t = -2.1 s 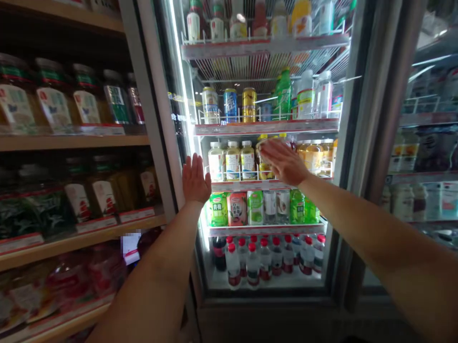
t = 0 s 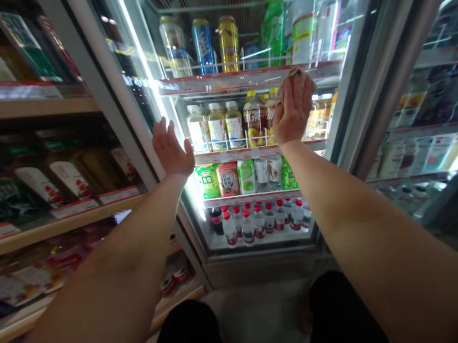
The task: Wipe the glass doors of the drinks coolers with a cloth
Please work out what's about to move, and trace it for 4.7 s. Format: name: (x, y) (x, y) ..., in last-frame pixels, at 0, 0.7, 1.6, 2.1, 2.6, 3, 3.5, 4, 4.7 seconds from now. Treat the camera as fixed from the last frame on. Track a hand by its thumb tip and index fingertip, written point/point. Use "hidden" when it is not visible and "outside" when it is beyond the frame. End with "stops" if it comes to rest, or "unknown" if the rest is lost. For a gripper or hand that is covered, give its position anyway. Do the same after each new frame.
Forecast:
small beige cleaning cloth: (297, 84) (264, 116) (258, 144) (259, 133) (272, 86) (261, 113) (291, 85) (229, 158) (243, 131)
left hand: (190, 136)/(170, 121) (227, 128)/(221, 105) (227, 128)/(219, 103) (227, 128)/(219, 103) (224, 130)/(218, 104) (224, 130)/(218, 104) (212, 136)/(210, 113) (204, 139)/(199, 117) (209, 140)/(200, 118)
right hand: (282, 106)/(284, 79) (267, 137)/(251, 120) (268, 154)/(247, 147) (269, 149)/(249, 140) (272, 113)/(257, 89) (267, 134)/(248, 118) (282, 112)/(280, 81) (241, 162)/(220, 163) (248, 145)/(229, 135)

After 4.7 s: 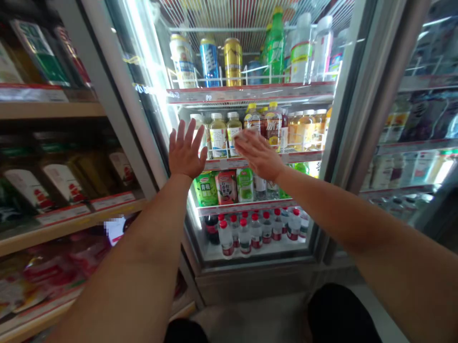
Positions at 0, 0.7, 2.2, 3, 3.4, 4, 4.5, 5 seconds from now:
small beige cleaning cloth: (245, 141) (281, 114) (271, 131) (238, 110) (219, 130) (209, 143) (209, 149) (225, 109)
left hand: (211, 148)/(203, 127) (211, 148)/(203, 127) (208, 148)/(204, 127) (209, 148)/(205, 127) (208, 149)/(204, 127) (210, 156)/(215, 141) (219, 163)/(218, 145) (228, 127)/(235, 111)
right hand: (249, 155)/(231, 144) (279, 140)/(266, 120) (272, 150)/(263, 129) (241, 134)/(226, 108) (234, 143)/(221, 115) (245, 145)/(231, 120) (284, 147)/(283, 128) (285, 148)/(284, 126)

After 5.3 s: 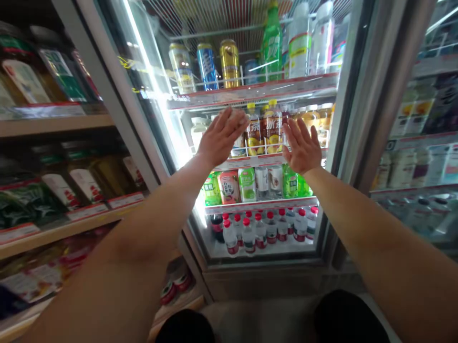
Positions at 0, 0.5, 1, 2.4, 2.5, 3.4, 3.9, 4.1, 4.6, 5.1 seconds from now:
small beige cleaning cloth: (238, 122) (242, 99) (237, 102) (219, 167) (211, 153) (216, 144) (227, 137) (224, 133) (243, 156) (258, 154)
left hand: (230, 136)/(248, 122) (235, 124)/(255, 104) (233, 126)/(251, 106) (207, 171)/(227, 169) (202, 164)/(220, 159) (207, 155)/(223, 149) (217, 151)/(236, 147) (217, 151)/(233, 137) (239, 171)/(250, 156) (254, 170)/(267, 156)
right hand: (282, 146)/(281, 124) (290, 142)/(289, 122) stops

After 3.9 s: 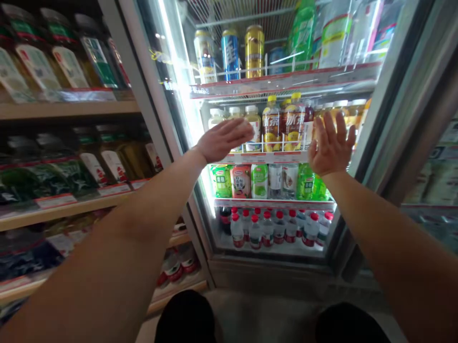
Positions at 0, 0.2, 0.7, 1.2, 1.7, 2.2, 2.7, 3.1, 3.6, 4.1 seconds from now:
small beige cleaning cloth: (245, 130) (242, 125) (259, 151) (275, 150) (254, 146) (204, 132) (201, 124) (228, 123) (248, 116) (257, 123)
left hand: (233, 143)/(252, 140) (233, 144)/(250, 130) (253, 166)/(266, 151) (269, 166)/(285, 152) (248, 162)/(262, 151) (219, 157)/(217, 134) (216, 149)/(212, 123) (222, 140)/(241, 128) (236, 134)/(259, 120) (249, 139)/(270, 130)

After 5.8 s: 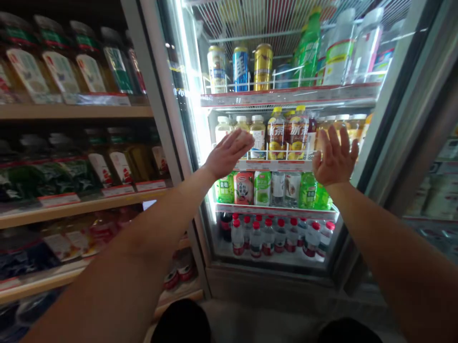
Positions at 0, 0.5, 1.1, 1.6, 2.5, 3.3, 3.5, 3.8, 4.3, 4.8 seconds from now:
small beige cleaning cloth: (245, 140) (231, 164) (237, 171) (255, 157) (288, 152) (274, 152) (271, 170) (277, 167) (259, 155) (257, 131)
left hand: (236, 154)/(255, 148) (222, 173)/(240, 169) (226, 177)/(245, 178) (246, 167)/(265, 165) (280, 164)/(295, 163) (280, 170)/(279, 150) (257, 172)/(263, 152) (232, 143)/(235, 120) (223, 145)/(220, 123) (224, 144)/(219, 123)
right hand: (316, 153)/(320, 131) (316, 153)/(321, 130) (316, 153)/(321, 130) (316, 153)/(320, 130) (317, 152)/(320, 130) (280, 177)/(267, 159) (272, 179)/(265, 166) (279, 180)/(268, 178) (264, 163)/(249, 158) (259, 143)/(248, 140)

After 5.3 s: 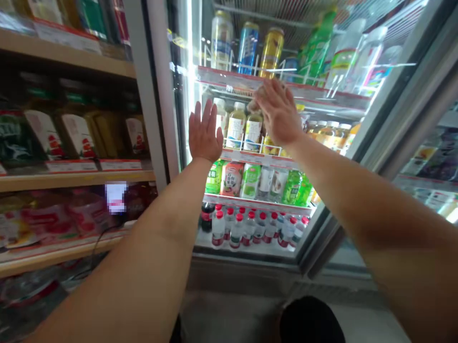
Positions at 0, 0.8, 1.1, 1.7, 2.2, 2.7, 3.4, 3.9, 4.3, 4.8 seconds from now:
small beige cleaning cloth: (260, 99) (267, 126) (278, 135) (306, 114) (333, 107) (339, 115) (366, 114) (350, 113) (346, 100) (319, 107)
right hand: (262, 116)/(248, 99) (271, 140)/(253, 132) (283, 142)/(267, 133) (306, 129)/(296, 117) (328, 118)/(325, 101) (340, 123)/(338, 103) (364, 121)/(368, 105) (348, 125)/(354, 107) (344, 112)/(352, 91) (318, 119)/(318, 98)

